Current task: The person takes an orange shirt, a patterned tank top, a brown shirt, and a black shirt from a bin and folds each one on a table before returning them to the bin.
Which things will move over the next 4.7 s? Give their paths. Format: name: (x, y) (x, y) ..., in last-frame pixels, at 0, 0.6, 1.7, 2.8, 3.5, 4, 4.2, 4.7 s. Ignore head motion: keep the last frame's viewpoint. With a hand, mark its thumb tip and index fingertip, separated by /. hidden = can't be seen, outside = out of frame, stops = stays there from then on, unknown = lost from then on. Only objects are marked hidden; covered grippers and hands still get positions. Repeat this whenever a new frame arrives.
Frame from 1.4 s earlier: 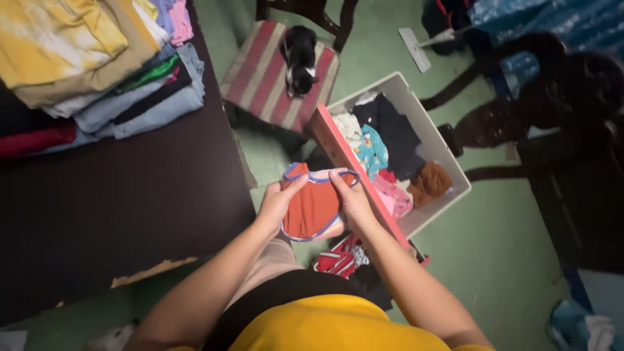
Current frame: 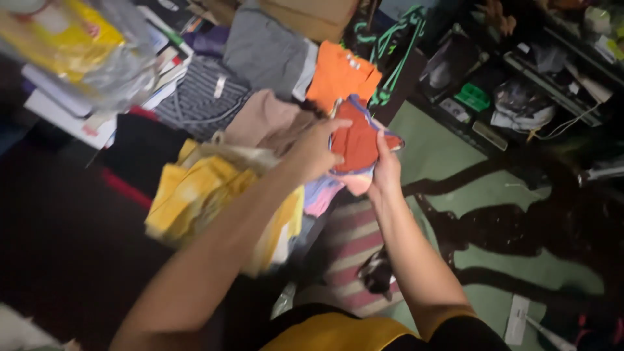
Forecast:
orange and pink garment with blue trim: (357, 144) (355, 89) hidden hidden hidden hidden hidden hidden
brown shirt: outside outside outside outside outside (321, 304) (288, 325) (273, 342)
left hand: (340, 160)/(349, 123) (335, 94)/(333, 66) (348, 338)/(352, 325) outside outside/(400, 346) (224, 301)/(221, 261) (244, 350)/(243, 304) outside
right hand: (382, 132)/(369, 128) (375, 100)/(379, 101) (371, 331)/(375, 327) outside outside (398, 324)/(378, 290) (325, 325)/(309, 301) (304, 306)/(306, 279)

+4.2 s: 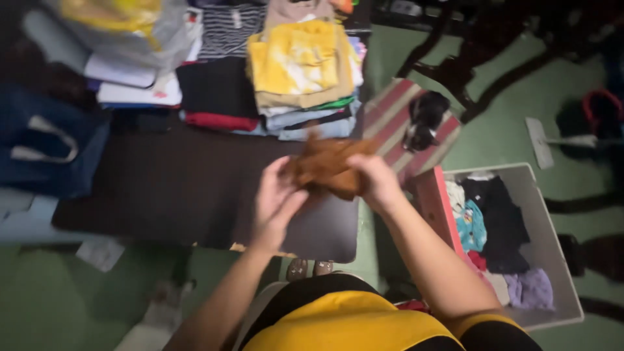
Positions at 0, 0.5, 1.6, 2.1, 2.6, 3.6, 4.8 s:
brown shirt: (328, 166) (316, 182) (207, 168) (247, 168) (205, 146) (264, 173) (258, 169)
left hand: (298, 191)/(286, 160) (314, 198)/(306, 204) (165, 115)/(180, 106) (231, 159)/(230, 113) (113, 115)/(113, 64) (186, 176)/(154, 152) (168, 212)/(150, 207)
right hand: (358, 157)/(340, 147) (336, 141)/(332, 126) (261, 159)/(271, 133) (295, 159)/(297, 151) (368, 165)/(371, 159) (336, 217)/(350, 190) (360, 220)/(358, 217)

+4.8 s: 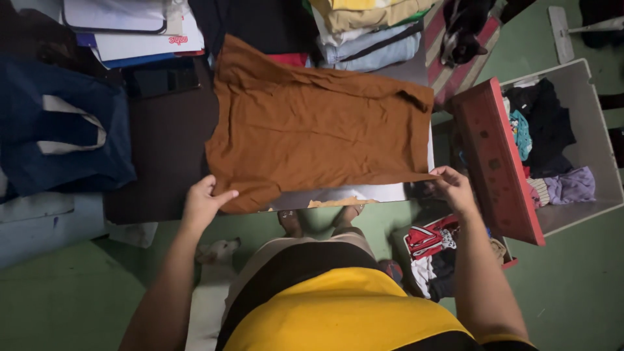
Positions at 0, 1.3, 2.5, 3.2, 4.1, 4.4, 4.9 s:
brown shirt: (317, 135) (338, 94) (323, 139) (328, 154) (339, 160) (340, 164) (332, 167)
left hand: (233, 194)/(213, 191) (201, 67)/(196, 60) (269, 173)/(258, 140) (234, 144)/(234, 141) (259, 120)/(246, 111) (255, 124)/(241, 115) (228, 126)/(220, 124)
right hand: (434, 178)/(432, 174) (479, 99)/(480, 101) (393, 163)/(410, 141) (286, 148)/(286, 143) (428, 118)/(430, 113) (436, 108)/(444, 105) (455, 107)/(455, 106)

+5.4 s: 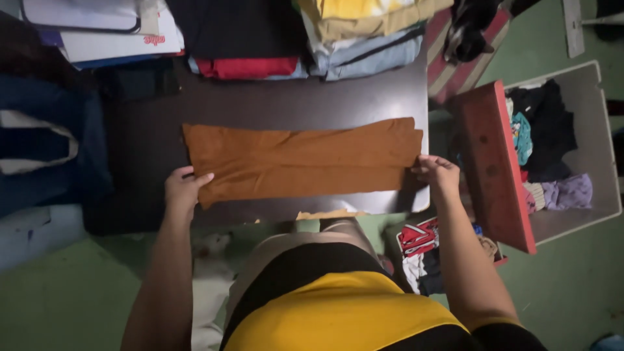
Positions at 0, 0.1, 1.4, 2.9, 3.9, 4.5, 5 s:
brown shirt: (304, 161) (304, 162) (303, 165) (310, 159) (274, 165) (260, 165) (300, 166)
left hand: (211, 175)/(194, 167) (210, 175)/(195, 167) (190, 134)/(179, 138) (258, 188)/(255, 157) (300, 165)/(289, 148) (213, 181)/(174, 179) (311, 189)/(309, 164)
right hand: (423, 160)/(421, 159) (423, 159)/(422, 158) (291, 185)/(287, 154) (322, 165)/(332, 136) (312, 184)/(313, 163) (275, 185)/(270, 152) (326, 173)/(318, 151)

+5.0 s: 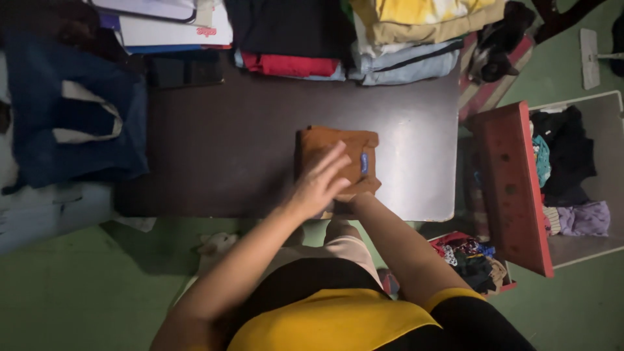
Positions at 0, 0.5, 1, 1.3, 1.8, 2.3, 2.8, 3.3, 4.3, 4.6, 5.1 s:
brown shirt: (338, 163) (347, 163) (368, 171) (451, 180) (555, 162) outside outside outside outside outside hidden
left hand: (347, 186)/(347, 161) (346, 184)/(352, 152) (363, 164)/(361, 152) (438, 171)/(437, 162) (522, 148)/(515, 131) (551, 86)/(530, 76) outside outside outside outside (517, 186)/(517, 166)
right hand: (353, 175)/(349, 152) (382, 180)/(385, 166) (391, 177)/(400, 165) (474, 169)/(477, 160) (548, 138)/(550, 123) (571, 66)/(570, 47) outside outside outside (484, 36)/(495, 16) (501, 165)/(509, 150)

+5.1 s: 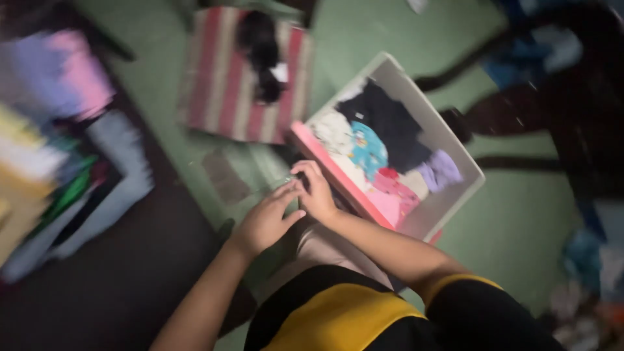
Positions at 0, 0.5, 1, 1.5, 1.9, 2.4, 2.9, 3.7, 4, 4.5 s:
black shorts: (385, 117) (385, 117) (388, 116) (416, 97) (268, 208) outside (127, 329) (145, 315) (160, 264) (142, 267)
left hand: (301, 212)/(297, 188) (362, 204)/(361, 190) (365, 190)/(364, 181) (334, 136)/(359, 139) (247, 209)/(261, 196) (13, 338)/(59, 313) outside/(39, 340) outside/(57, 323) (94, 287)/(76, 274) (138, 337)/(121, 311)
right hand: (297, 184)/(293, 169) (390, 188)/(393, 184) (389, 150)/(404, 155) (375, 175)/(388, 170) (278, 260)/(277, 227) (225, 276)/(219, 262) (189, 231)/(180, 227) (214, 228)/(197, 206) (187, 179)/(180, 158) (210, 285)/(200, 262)

